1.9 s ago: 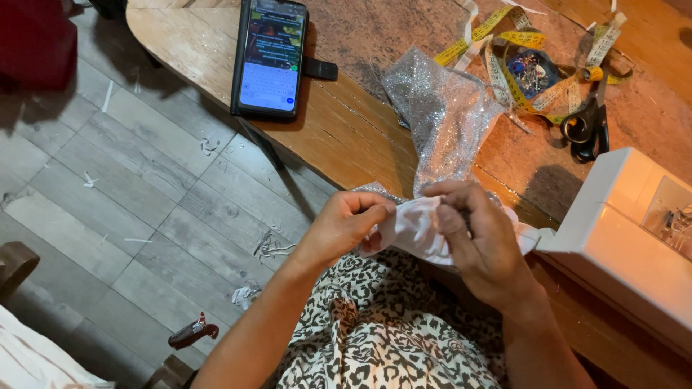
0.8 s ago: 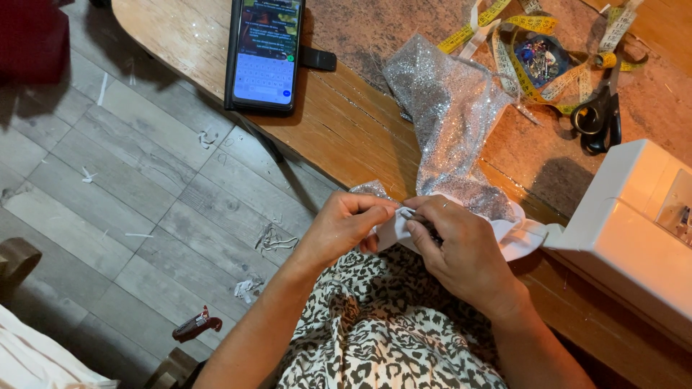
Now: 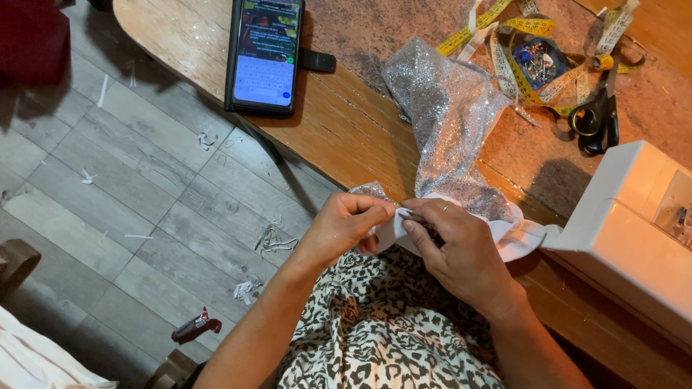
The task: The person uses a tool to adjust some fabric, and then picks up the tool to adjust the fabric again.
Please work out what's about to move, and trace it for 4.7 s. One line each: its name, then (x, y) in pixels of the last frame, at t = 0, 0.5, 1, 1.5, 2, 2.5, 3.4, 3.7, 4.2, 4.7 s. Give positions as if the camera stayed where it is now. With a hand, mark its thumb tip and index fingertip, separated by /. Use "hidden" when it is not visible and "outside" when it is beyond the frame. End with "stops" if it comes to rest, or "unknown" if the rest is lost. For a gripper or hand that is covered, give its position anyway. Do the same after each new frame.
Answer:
blue-handled seam ripper: (428, 228) (429, 226) (435, 228) (457, 221) (431, 231) stops
left hand: (390, 210)/(399, 205) (392, 215)/(403, 208) (393, 212)/(404, 207) (389, 219)/(397, 209) (392, 219)/(398, 208) (395, 224)/(392, 211) stops
right hand: (404, 217)/(408, 221) (406, 217)/(409, 217) (414, 211)/(413, 222) (431, 202)/(427, 205) (409, 223)/(417, 229) (406, 221)/(414, 228) stops

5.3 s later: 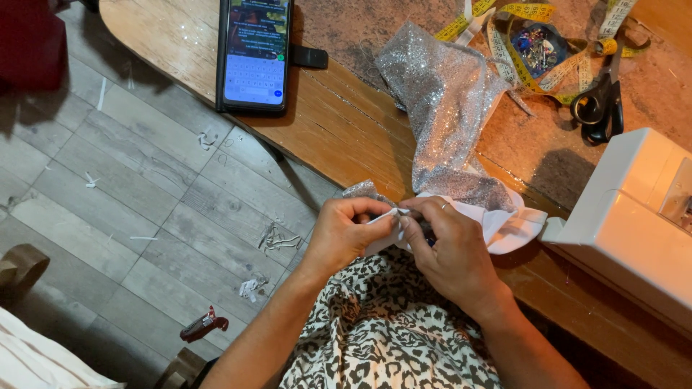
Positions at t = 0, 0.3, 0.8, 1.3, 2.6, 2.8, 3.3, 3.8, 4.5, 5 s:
blue-handled seam ripper: (426, 229) (439, 224) (438, 235) (439, 239) (421, 232) stops
right hand: (403, 215)/(407, 220) (411, 208)/(414, 210) (398, 226)/(407, 215) (409, 236)/(412, 232) (397, 219)/(403, 226) stops

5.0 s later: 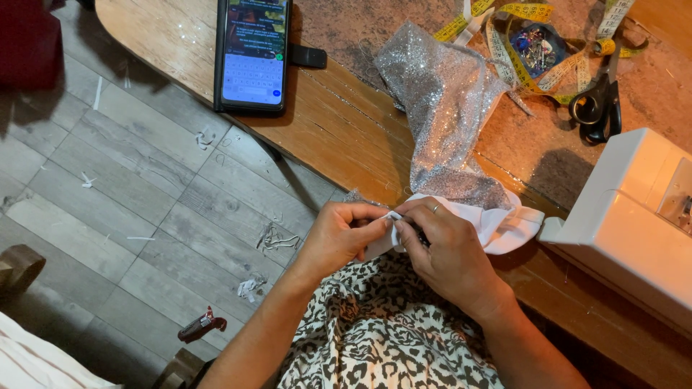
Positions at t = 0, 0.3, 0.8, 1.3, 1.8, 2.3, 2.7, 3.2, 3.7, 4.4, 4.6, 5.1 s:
blue-handled seam ripper: (421, 236) (421, 236) (421, 235) (421, 235) (424, 233) (439, 237) (445, 232) (416, 236) (392, 240) stops
left hand: (391, 225)/(394, 209) (392, 225)/(395, 210) (392, 226)/(394, 210) (392, 225)/(396, 209) (394, 224)/(398, 210) (397, 216)/(395, 208) (378, 231)/(381, 208) (361, 225)/(370, 228) stops
right hand: (395, 220)/(401, 228) (396, 220)/(402, 229) (396, 219)/(403, 228) (396, 219)/(403, 227) (397, 218)/(402, 224) (407, 222)/(416, 239) (410, 218)/(413, 208) (390, 231)/(391, 230) (377, 236)/(382, 237) (376, 242)/(373, 237) stops

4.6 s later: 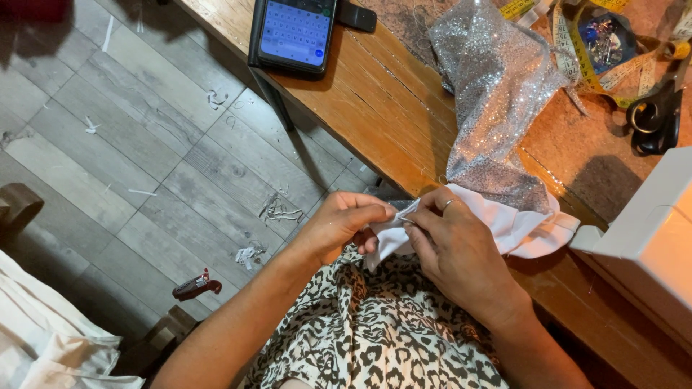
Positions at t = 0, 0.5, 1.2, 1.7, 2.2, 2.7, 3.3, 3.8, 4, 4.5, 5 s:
blue-handled seam ripper: (422, 230) (423, 230) (424, 230) (433, 231) (461, 232) (448, 240) (444, 243) (462, 229) (462, 230) (441, 227) (439, 226)
left hand: (386, 214)/(398, 211) (388, 212)/(398, 212) (388, 212)/(398, 211) (393, 213)/(401, 215) (398, 219)/(408, 218) (410, 219)/(412, 229) (409, 217)/(412, 230) (392, 208)/(395, 208) (403, 214)/(406, 203) (408, 212)/(414, 207) (403, 212)/(412, 208)
right hand: (408, 227)/(403, 220) (408, 226)/(403, 221) (407, 224)/(404, 220) (412, 217)/(409, 216) (437, 211)/(436, 212) (429, 231)/(429, 233) (425, 231)/(428, 234) (443, 216)/(448, 222) (444, 218)/(445, 217) (425, 219)/(431, 221) (423, 218)/(427, 220)

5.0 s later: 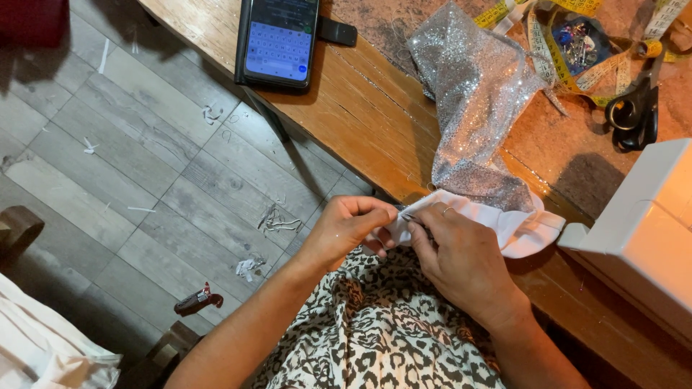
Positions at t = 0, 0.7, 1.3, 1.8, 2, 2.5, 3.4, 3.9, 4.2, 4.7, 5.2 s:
blue-handled seam ripper: (426, 230) (425, 231) (426, 234) (426, 234) (426, 234) (427, 233) (443, 228) (451, 229) (459, 227) (472, 222) (460, 200)
left hand: (391, 218)/(400, 213) (390, 219)/(399, 214) (387, 217)/(398, 216) (389, 218)/(398, 215) (388, 217)/(398, 214) (393, 216)/(400, 213) (411, 234)/(411, 213) (420, 210)/(424, 204) (423, 209)/(428, 205) (420, 215)/(419, 206) (404, 200)/(399, 201)
right hand: (410, 223)/(415, 224) (407, 222)/(415, 226) (405, 223)/(411, 225) (405, 224)/(411, 226) (406, 224)/(411, 227) (404, 223)/(414, 226) (410, 213)/(415, 229) (418, 206)/(428, 224) (427, 206)/(436, 220) (430, 205)/(442, 181) (438, 192)/(443, 182)

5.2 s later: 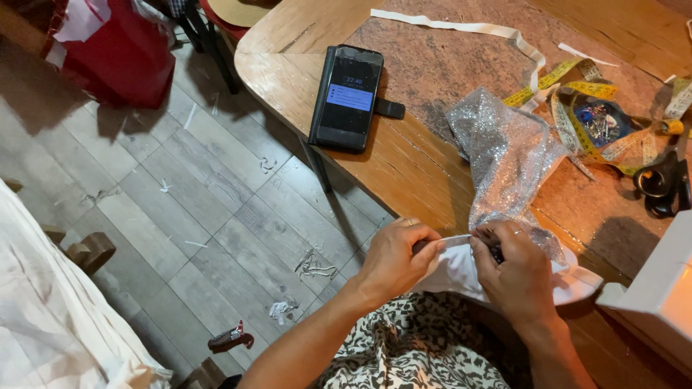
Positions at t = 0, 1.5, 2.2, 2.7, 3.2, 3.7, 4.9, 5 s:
silver glittery fabric with white lining: (504, 205) (507, 209) (506, 195) (509, 173) (513, 175) (512, 173) (516, 190) (514, 190)
blue-handled seam ripper: (494, 251) (512, 255) (493, 254) (491, 259) (492, 263) (491, 265) (491, 276) (492, 278)
left hand: (443, 246)/(438, 248) (459, 258)/(460, 248) (447, 234)/(450, 224) (459, 194)/(457, 191) (453, 197)/(450, 182) (436, 188)/(437, 173) (448, 229)/(453, 226) (443, 233)/(447, 227)
right hand: (473, 242)/(478, 234) (486, 241)/(487, 227) (472, 239)/(465, 232) (491, 219)/(484, 226) (497, 223)/(494, 233) (497, 224)/(493, 233) (467, 223)/(473, 242) (464, 222)/(475, 243)

